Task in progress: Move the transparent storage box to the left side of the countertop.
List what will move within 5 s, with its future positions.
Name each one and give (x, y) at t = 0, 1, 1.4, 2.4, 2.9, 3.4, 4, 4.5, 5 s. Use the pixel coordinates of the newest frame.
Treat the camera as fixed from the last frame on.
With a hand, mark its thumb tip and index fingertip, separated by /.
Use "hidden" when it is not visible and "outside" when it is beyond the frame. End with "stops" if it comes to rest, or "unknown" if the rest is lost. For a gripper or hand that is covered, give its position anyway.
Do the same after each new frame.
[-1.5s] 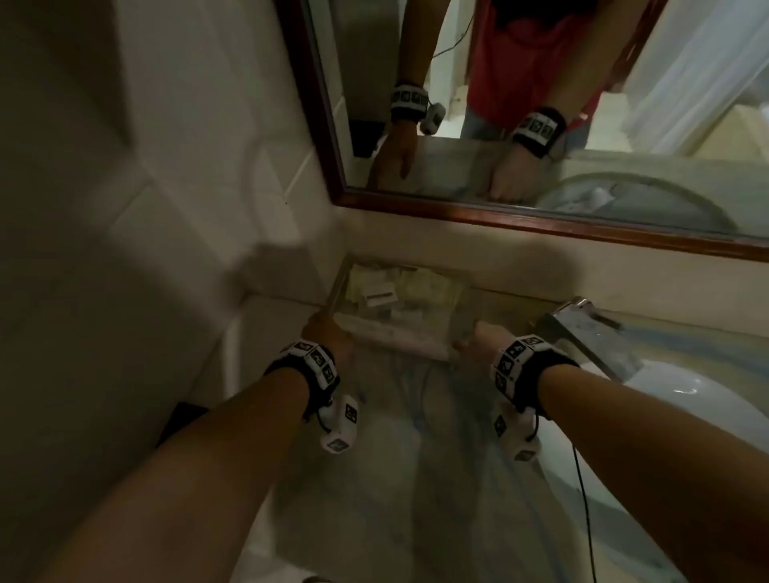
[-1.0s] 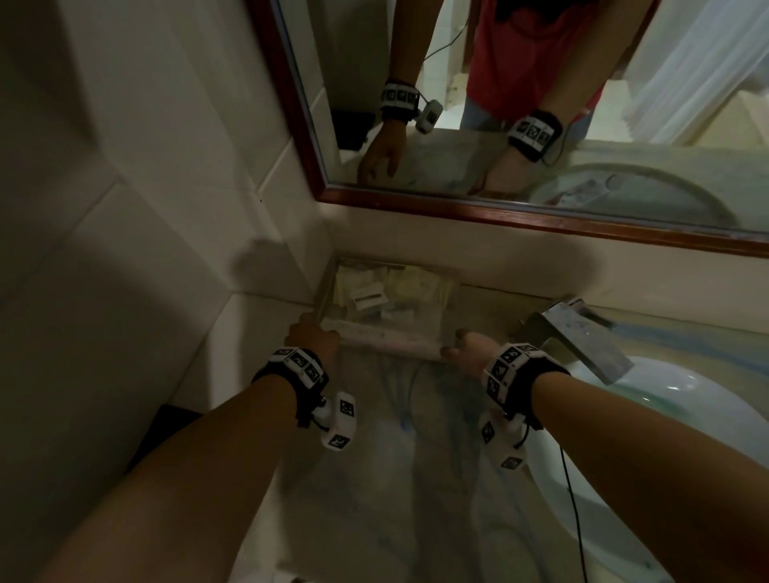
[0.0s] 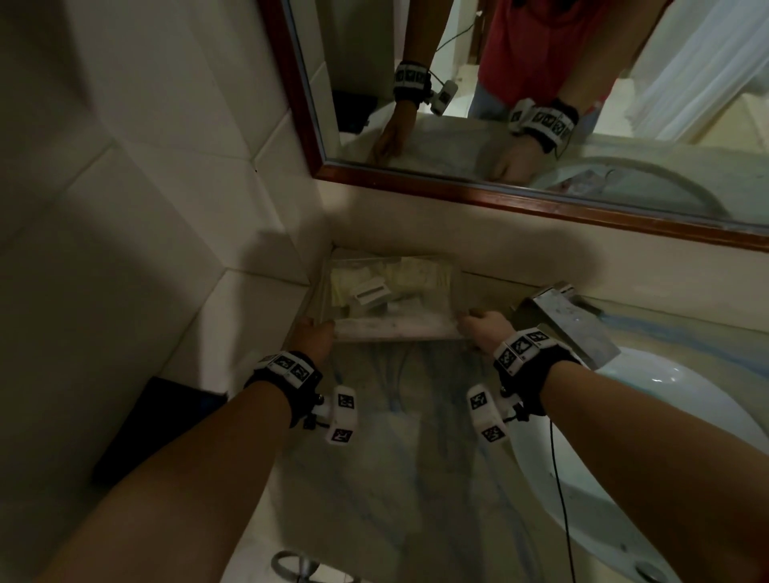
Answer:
transparent storage box: (390, 298) (323, 326) (276, 340) (250, 332) (240, 333) (243, 331) (237, 330) (235, 335) (235, 315)
left hand: (331, 320)/(307, 317) (257, 397)/(256, 418) (202, 436)/(210, 453) (213, 401)/(214, 417) (210, 389)/(201, 407) (221, 371)/(215, 399) (215, 385)/(205, 405) (216, 404)/(217, 409) (193, 433)/(169, 438)
right hand: (458, 316)/(462, 326) (402, 316)/(409, 334) (347, 317)/(363, 329) (303, 286)/(309, 295) (280, 290)/(300, 281) (283, 278)/(305, 283) (282, 297)/(287, 289) (255, 312)/(254, 309) (208, 423)/(180, 417)

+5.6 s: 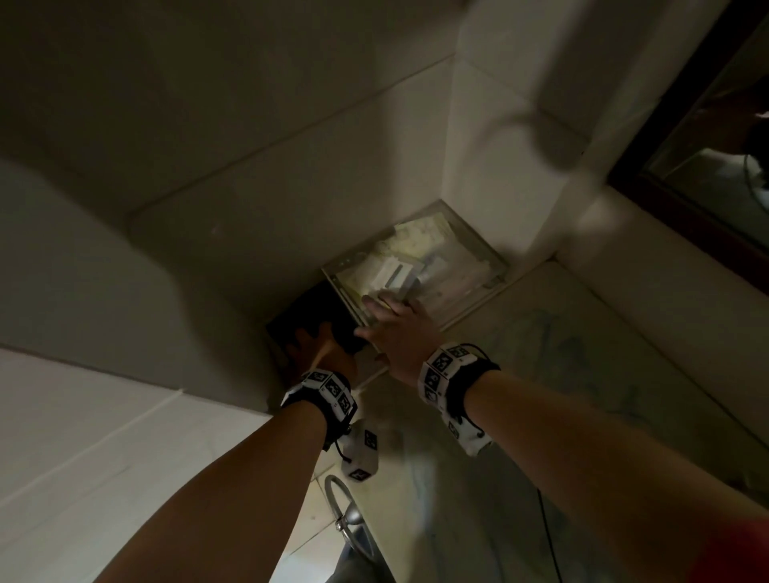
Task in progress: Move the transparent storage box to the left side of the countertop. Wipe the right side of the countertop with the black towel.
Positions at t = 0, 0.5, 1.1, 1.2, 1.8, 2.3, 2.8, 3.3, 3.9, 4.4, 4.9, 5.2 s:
black towel: (312, 319) (330, 324) (351, 335) (364, 339) outside hidden hidden outside outside outside outside outside
left hand: (356, 346)/(325, 323) (343, 345)/(326, 329) (337, 348)/(343, 342) (342, 342)/(354, 345) outside outside outside outside outside outside outside outside
right hand: (377, 358)/(353, 329) (379, 360)/(355, 326) (384, 343)/(372, 286) (391, 344)/(376, 286) (653, 574)/(655, 525) unknown

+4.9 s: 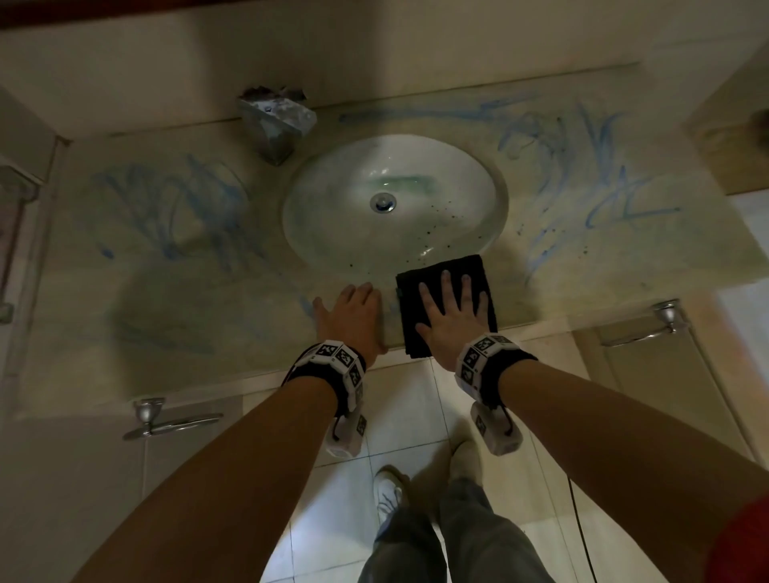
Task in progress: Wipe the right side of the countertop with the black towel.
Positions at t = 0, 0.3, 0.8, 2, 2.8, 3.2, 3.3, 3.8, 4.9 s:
black towel: (445, 304) (423, 301) (447, 298) (429, 313) (496, 294) (444, 304) (481, 291) (438, 306) (434, 308)
right hand: (416, 322)/(424, 282) (393, 315)/(399, 276) (419, 315)/(425, 276) (400, 335)/(407, 293) (459, 299)/(477, 267) (410, 317)/(420, 279) (443, 302)/(456, 267) (402, 321)/(414, 283) (400, 326)/(407, 286)

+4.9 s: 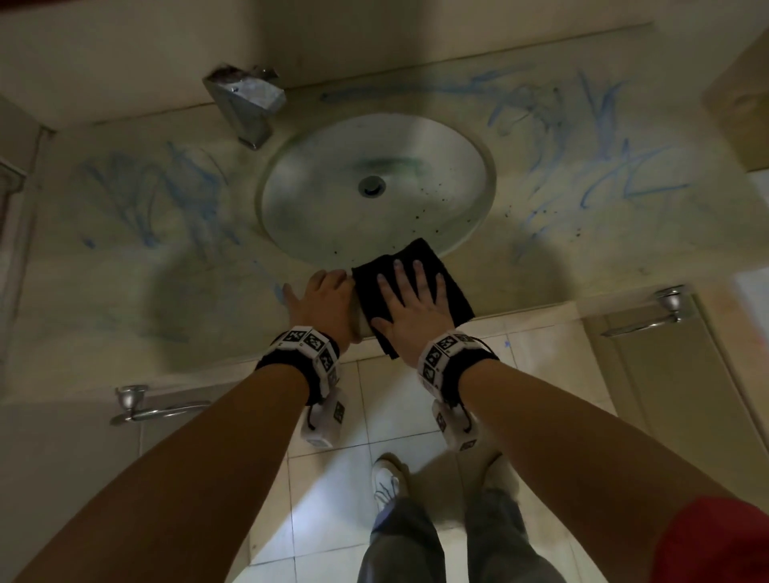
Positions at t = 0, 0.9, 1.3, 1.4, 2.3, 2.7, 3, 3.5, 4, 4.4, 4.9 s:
black towel: (411, 296) (570, 269) (571, 271) (569, 267) (540, 233) (578, 263) (570, 236) (528, 196) (578, 252) (591, 232) (551, 223)
left hand: (362, 335)/(352, 276) (489, 307)/(465, 270) (488, 308)/(472, 250) (489, 309)/(473, 254) (480, 308)/(470, 256) (509, 281)/(474, 253) (503, 285)/(490, 249) (502, 283)/(489, 247) (509, 288)/(492, 242) (503, 285)/(488, 245) (502, 283)/(488, 248)
right hand: (374, 314)/(383, 273) (545, 282)/(539, 248) (548, 295)/(538, 261) (545, 291)/(535, 257) (517, 257)/(506, 225) (555, 287)/(544, 251) (544, 257)/(537, 223) (502, 218)/(490, 191) (556, 273)/(542, 240) (564, 250)/(557, 217) (527, 242)/(516, 212)

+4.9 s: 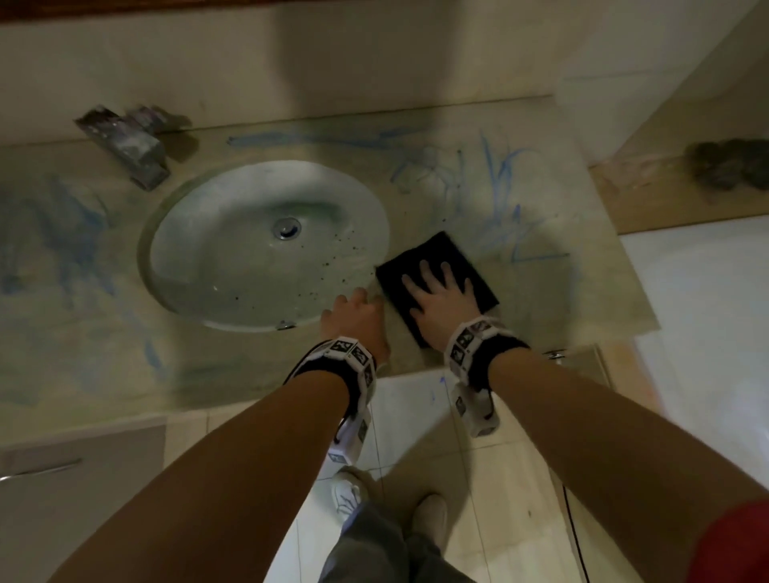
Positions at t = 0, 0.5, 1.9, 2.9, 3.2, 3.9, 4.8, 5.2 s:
black towel: (436, 287) (439, 277) (608, 305) (538, 287) (557, 305) (516, 304) (383, 283) (411, 311)
left hand: (383, 347)/(376, 309) (386, 347)/(376, 306) (464, 341)/(437, 311) (459, 347)/(440, 298) (459, 344)/(440, 298) (424, 336)/(413, 315) (338, 334)/(334, 315) (358, 335)/(351, 318)
right hand: (412, 305)/(405, 274) (415, 294)/(411, 262) (583, 320)/(580, 288) (514, 305)/(510, 273) (527, 320)/(532, 286) (483, 321)/(488, 287) (351, 305)/(342, 285) (390, 342)/(380, 308)

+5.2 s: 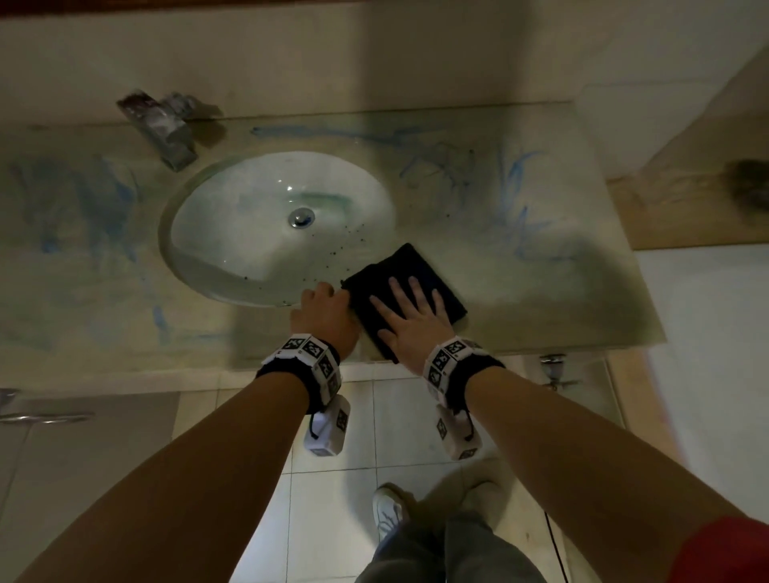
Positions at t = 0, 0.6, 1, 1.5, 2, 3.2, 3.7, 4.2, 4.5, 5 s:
black towel: (404, 299) (555, 323) (601, 315) (610, 276) (486, 251) (560, 258) (462, 244) (401, 228) (443, 259) (584, 271)
left hand: (349, 317)/(345, 301) (441, 323)/(437, 293) (448, 302)/(443, 281) (452, 301)/(435, 269) (451, 302)/(435, 265) (427, 292)/(416, 265) (419, 293)/(395, 269) (379, 280)/(375, 264) (399, 280)/(391, 264) (431, 280)/(410, 263)
right hand: (379, 327)/(374, 294) (520, 335)/(528, 303) (564, 318)/(583, 290) (573, 281)/(593, 256) (460, 273)/(458, 240) (531, 274)/(543, 255) (439, 251)/(442, 244) (382, 243)/(371, 236) (429, 279)/(421, 247) (557, 270)/(568, 259)

